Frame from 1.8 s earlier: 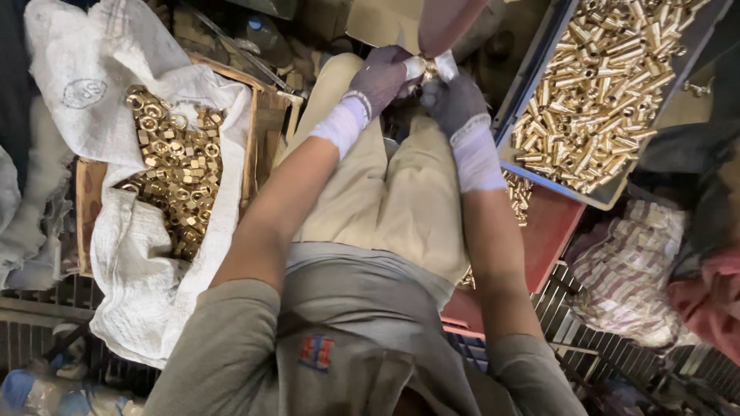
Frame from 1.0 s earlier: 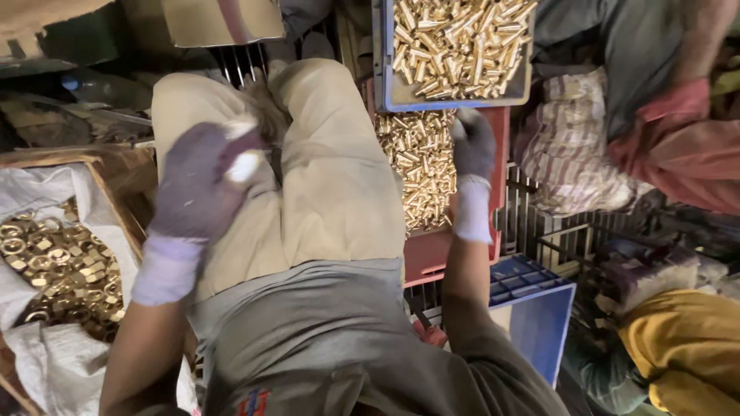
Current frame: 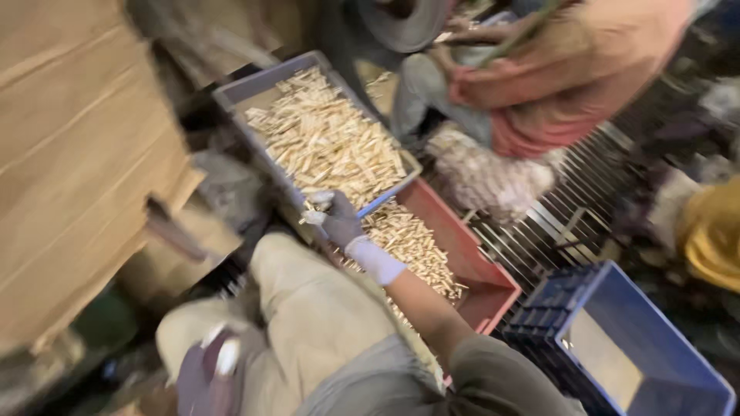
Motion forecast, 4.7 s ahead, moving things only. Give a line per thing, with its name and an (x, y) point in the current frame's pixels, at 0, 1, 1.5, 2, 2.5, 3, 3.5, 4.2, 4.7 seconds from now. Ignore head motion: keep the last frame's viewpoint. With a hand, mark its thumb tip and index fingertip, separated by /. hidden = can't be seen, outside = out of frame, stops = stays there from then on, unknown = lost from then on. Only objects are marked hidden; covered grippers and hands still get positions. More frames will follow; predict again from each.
brass tee fitting: (308, 210) (191, 275) (189, 274) (187, 273) (198, 267) (214, 279) (196, 266) (193, 272) (196, 266)
left hand: (235, 342)/(228, 325) (179, 286)/(167, 280) (176, 284)/(173, 279) (171, 283)/(171, 281) (176, 283)/(175, 280) (192, 300)/(182, 291) (187, 282)/(173, 280) stops
right hand: (307, 214)/(315, 197) (203, 270)/(193, 259) (198, 260)/(196, 250) (209, 263)/(197, 259) (230, 265)/(217, 255) (216, 289)/(202, 273) (215, 262)/(204, 248) (206, 253)/(202, 253) (216, 267)/(204, 252)

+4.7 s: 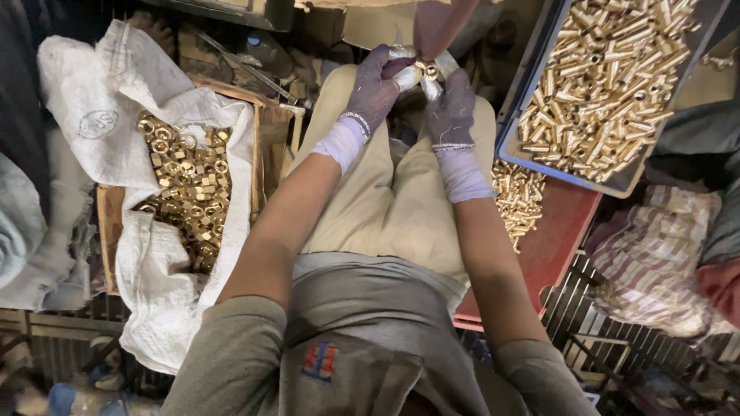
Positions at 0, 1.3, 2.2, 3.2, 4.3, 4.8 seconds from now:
brass tee fitting: (428, 70) (432, 85) hidden hidden hidden hidden
brass tee fitting: hidden hidden hidden (548, 111) (433, 65) (423, 61)
left hand: (415, 74)/(409, 60) (424, 82)/(414, 61) (369, 137)/(373, 124) (365, 121)/(371, 106) (415, 67)/(412, 56) (414, 62)/(412, 57)
right hand: (432, 86)/(444, 65) (447, 108)/(452, 86) (555, 182)/(568, 180) (538, 112)/(553, 101) (436, 74)/(449, 57) (440, 65)/(444, 50)

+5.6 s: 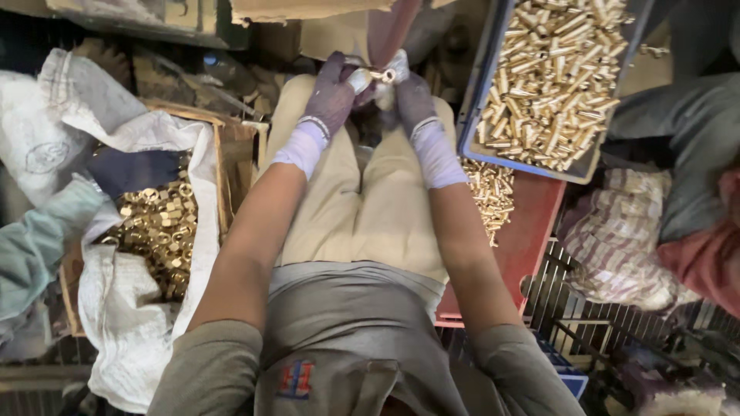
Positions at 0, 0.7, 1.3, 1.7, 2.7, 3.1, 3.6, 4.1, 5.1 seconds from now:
left hand: (365, 72)/(362, 65) (368, 88)/(362, 70) (369, 75)/(356, 61) (367, 74)/(353, 55) (375, 79)/(359, 58) (376, 77)/(363, 64) (465, 179)/(469, 156) (299, 154)/(282, 144) unknown
right hand: (389, 87)/(389, 73) (384, 90)/(396, 66) (386, 81)/(394, 62) (388, 75)/(387, 65) (398, 83)/(394, 73) (393, 93)/(394, 78) (526, 187)/(528, 188) (487, 110)/(495, 98) (509, 115)/(502, 96)

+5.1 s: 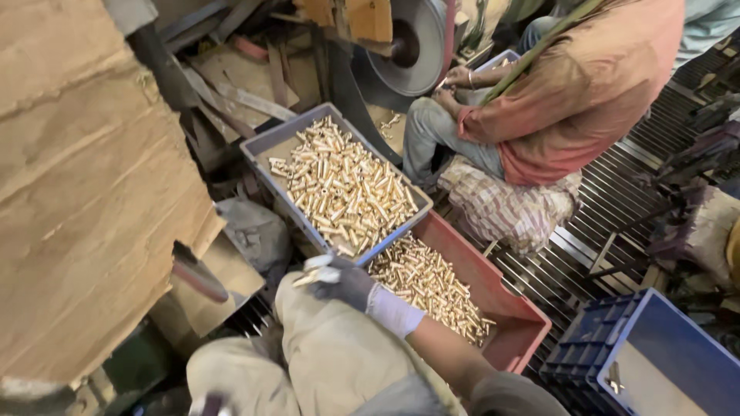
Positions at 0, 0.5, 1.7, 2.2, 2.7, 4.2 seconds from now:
brass tee fitting: (308, 277) (238, 365) (242, 333) (238, 334) (250, 335) (236, 333)
right hand: (325, 273)/(313, 268) (257, 370)/(243, 349) (250, 334)/(243, 317) (248, 321)/(244, 319) (253, 316)/(252, 319) (252, 327)/(246, 331)

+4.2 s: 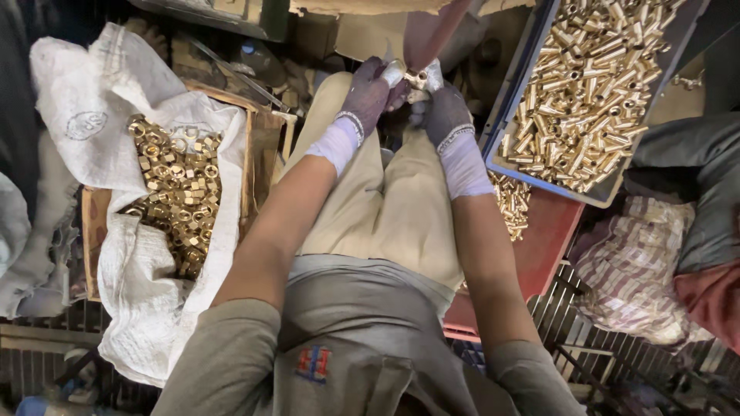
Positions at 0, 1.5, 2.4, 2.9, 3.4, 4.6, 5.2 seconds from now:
left hand: (400, 66)/(400, 72) (406, 92)/(409, 81) (403, 77)/(405, 71) (402, 77)/(404, 75) (402, 87)/(404, 78) (405, 94)/(394, 67) (405, 74)/(409, 79)
right hand: (427, 87)/(417, 83) (425, 94)/(435, 75) (433, 79)/(428, 69) (427, 99)/(431, 76) (419, 93)/(435, 74) (425, 87)/(428, 74) (426, 99)/(428, 88)

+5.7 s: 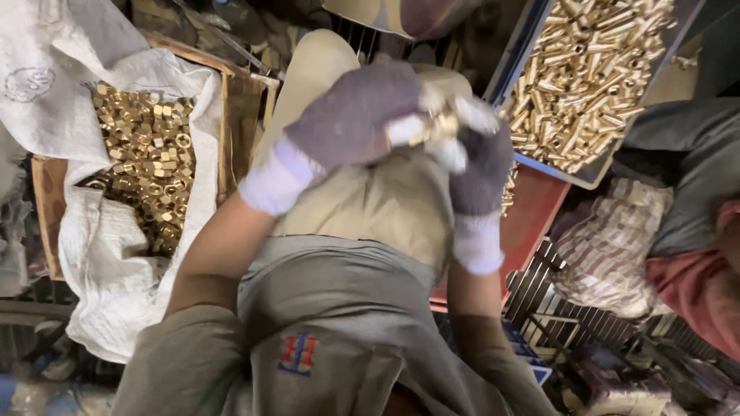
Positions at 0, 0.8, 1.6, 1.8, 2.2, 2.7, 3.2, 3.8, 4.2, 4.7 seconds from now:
brass tee fitting: (439, 124) (487, 298) (496, 268) (495, 202) hidden hidden hidden hidden hidden hidden
brass tee fitting: hidden hidden hidden hidden hidden hidden (392, 110) (428, 87) (417, 67) (421, 69)
left hand: (413, 128)/(419, 107) (427, 306)/(469, 319) (445, 269)/(497, 253) (381, 179)/(382, 154) (315, 130)/(291, 122) (327, 88)/(310, 61) (368, 123)/(367, 93) (410, 101)/(414, 75) (405, 72)/(404, 61) (405, 76)/(409, 67)
right hand: (440, 139)/(461, 109) (463, 272)/(507, 261) (473, 269)/(496, 231) (493, 215)/(509, 200) (529, 173)/(541, 171) (494, 131)/(504, 118) (394, 150)/(407, 124) (436, 108)/(434, 90) (424, 83)/(441, 57) (438, 70)/(439, 56)

